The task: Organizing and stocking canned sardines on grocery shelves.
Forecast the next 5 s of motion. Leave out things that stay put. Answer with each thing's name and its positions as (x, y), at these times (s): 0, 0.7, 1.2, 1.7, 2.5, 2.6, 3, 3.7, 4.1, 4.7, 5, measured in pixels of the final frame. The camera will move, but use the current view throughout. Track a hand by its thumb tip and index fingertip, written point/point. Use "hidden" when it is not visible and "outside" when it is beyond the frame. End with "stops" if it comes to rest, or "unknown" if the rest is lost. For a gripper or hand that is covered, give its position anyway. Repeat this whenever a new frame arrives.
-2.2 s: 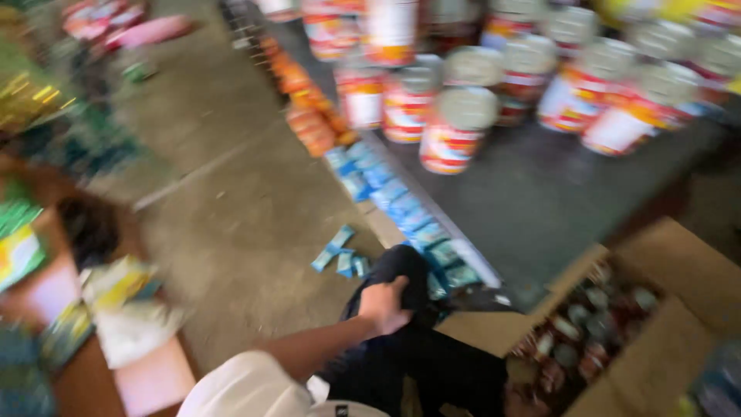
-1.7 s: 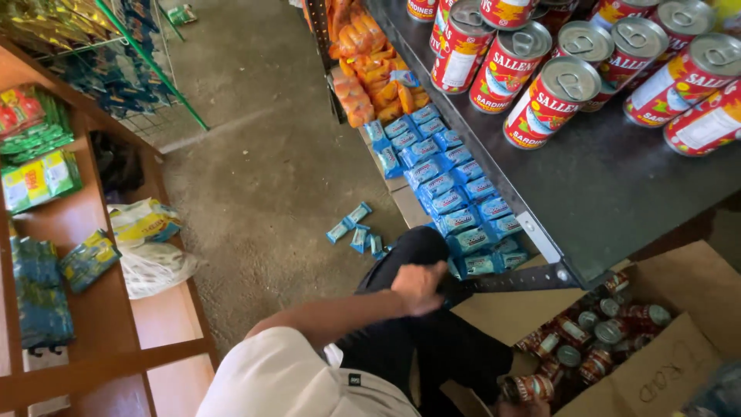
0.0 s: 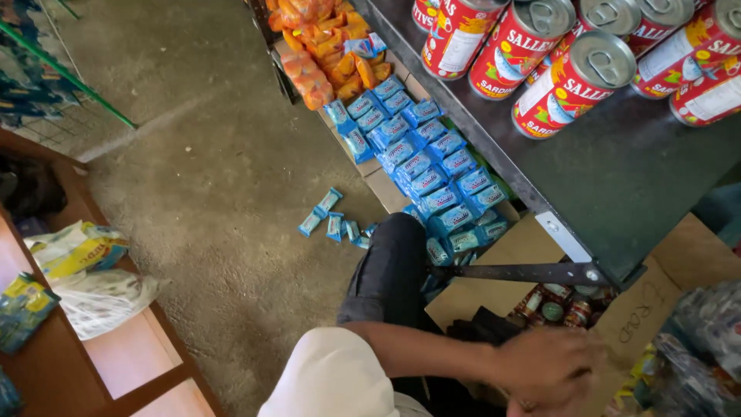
red sardine can: hidden hidden hidden (626, 413) outside outside outside (574, 414) outside outside (558, 411)
black cloth: (492, 334) (536, 363) (527, 373) (577, 410) (508, 361) (502, 364) (507, 366) (518, 372) (510, 364) (498, 368) (495, 360)
left hand: (587, 386)/(596, 361) outside outside outside/(574, 395) outside outside outside outside/(557, 400) outside outside outside/(550, 404)

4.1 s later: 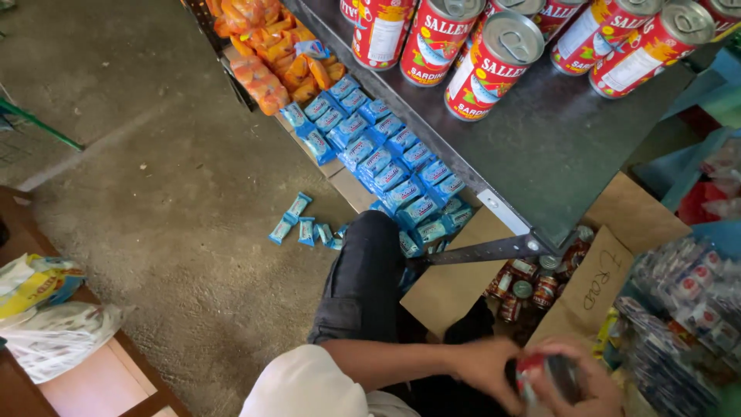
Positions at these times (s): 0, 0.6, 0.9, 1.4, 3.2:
red sardine can: (544, 378) (516, 389) (527, 370) (547, 386) hidden
black cloth: (480, 334) (472, 340) (466, 332) (470, 329) (528, 361)
left hand: (509, 409)/(523, 385) (487, 408)/(509, 402) (510, 405)/(519, 365) (511, 407)/(524, 366) (552, 365)/(540, 353)
right hand: (525, 383)/(529, 368) (531, 386)/(533, 380) (518, 355)/(531, 350) (599, 372)/(593, 378) unknown

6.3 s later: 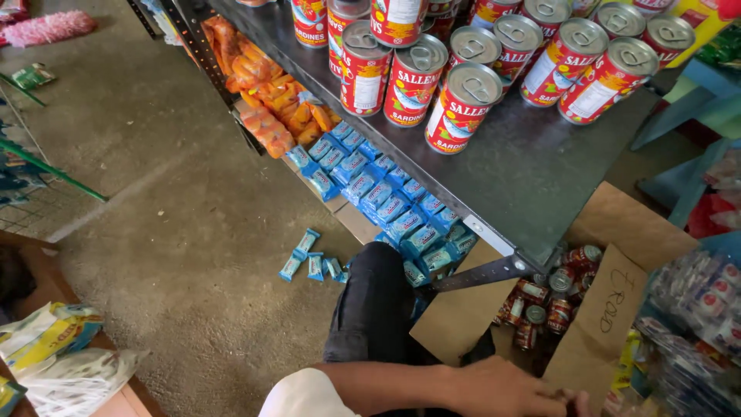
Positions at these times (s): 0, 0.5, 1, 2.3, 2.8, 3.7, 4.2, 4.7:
red sardine can: hidden hidden (553, 416) (569, 415) (571, 410) outside (634, 409) (622, 409)
black cloth: (480, 351) (478, 367) (503, 397) (512, 364) (557, 377) (562, 363) (574, 367) (587, 372)
left hand: (541, 413)/(546, 402) outside/(577, 395) (549, 378)/(552, 396) outside (575, 394)/(576, 382) outside (645, 396)/(655, 398) outside

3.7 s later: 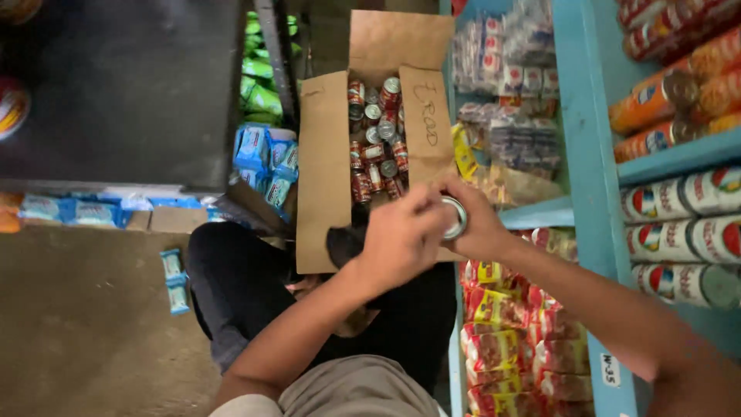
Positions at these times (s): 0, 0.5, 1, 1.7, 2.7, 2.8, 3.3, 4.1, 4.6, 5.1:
red sardine can: (449, 218) (436, 218) (431, 225) (435, 198) (448, 212) (443, 210) (435, 244) (448, 209) (447, 228) (445, 220)
black cloth: (350, 241) (360, 236) (371, 232) (366, 249) (417, 234) (376, 224) (377, 243) (368, 239) (399, 221) (352, 243)
left hand: (442, 223)/(446, 212) (420, 211)/(424, 207) (431, 237)/(431, 232) (441, 221)/(438, 218) (428, 199)/(431, 203) (443, 217)/(445, 220) (420, 221)/(425, 209) (451, 222)/(449, 221) (432, 212)/(437, 207) (413, 191)/(407, 187)
right hand: (428, 234)/(436, 198) (419, 232)/(425, 200) (424, 236)/(427, 207) (452, 173)/(421, 184) (453, 176)/(424, 195) (453, 177)/(427, 196) (426, 209)/(419, 214) (459, 177)/(434, 190) (448, 195)/(431, 204) (452, 183)/(427, 195)

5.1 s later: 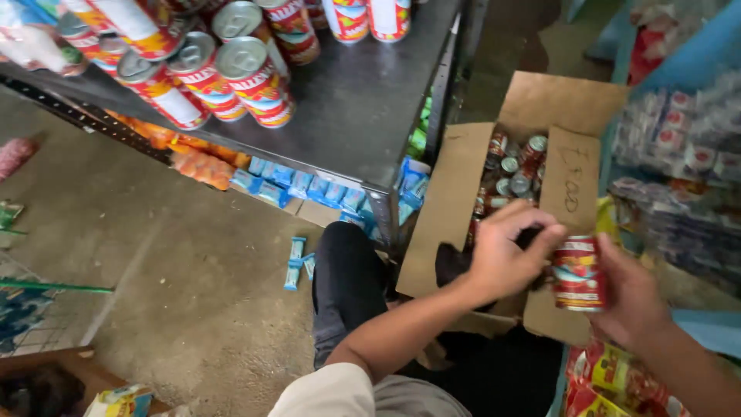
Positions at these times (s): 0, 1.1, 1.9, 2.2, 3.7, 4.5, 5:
red sardine can: (578, 273) (557, 291) (583, 303) (593, 282) (592, 257) (585, 265) (565, 260)
black cloth: (480, 257) (528, 257) (557, 276) (558, 293) (560, 278) (568, 243) (555, 212)
left hand: (559, 229)/(554, 224) (537, 195)/(535, 220) (566, 281)/(564, 267) (551, 300)/(556, 281) (589, 301)/(606, 293) (582, 281)/(579, 275) (565, 250)/(568, 248)
right hand: (599, 238)/(565, 242) (548, 292)/(549, 273) (576, 285)/(568, 263) (560, 302)/(574, 261) (625, 254)/(590, 250) (606, 229)/(576, 231) (580, 241)/(538, 246)

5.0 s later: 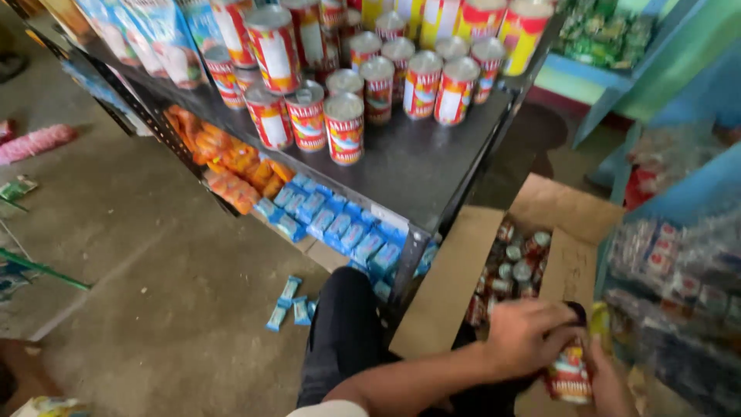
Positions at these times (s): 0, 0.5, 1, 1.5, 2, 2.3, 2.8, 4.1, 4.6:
red sardine can: (568, 368) (583, 363) (596, 358) (608, 365) (621, 373) (604, 377) (625, 383) (617, 394) (617, 392)
black cloth: (567, 317) (607, 360) (609, 379) (621, 379) (587, 339) (604, 348) (619, 380) (589, 378) (586, 384)
left hand: (574, 354)/(577, 353) (597, 393)/(607, 386) (593, 400)/(601, 394) (593, 414)/(611, 397) (582, 361)/(587, 356) (596, 341)/(593, 335) outside/(624, 388) outside/(599, 392) outside/(588, 398)

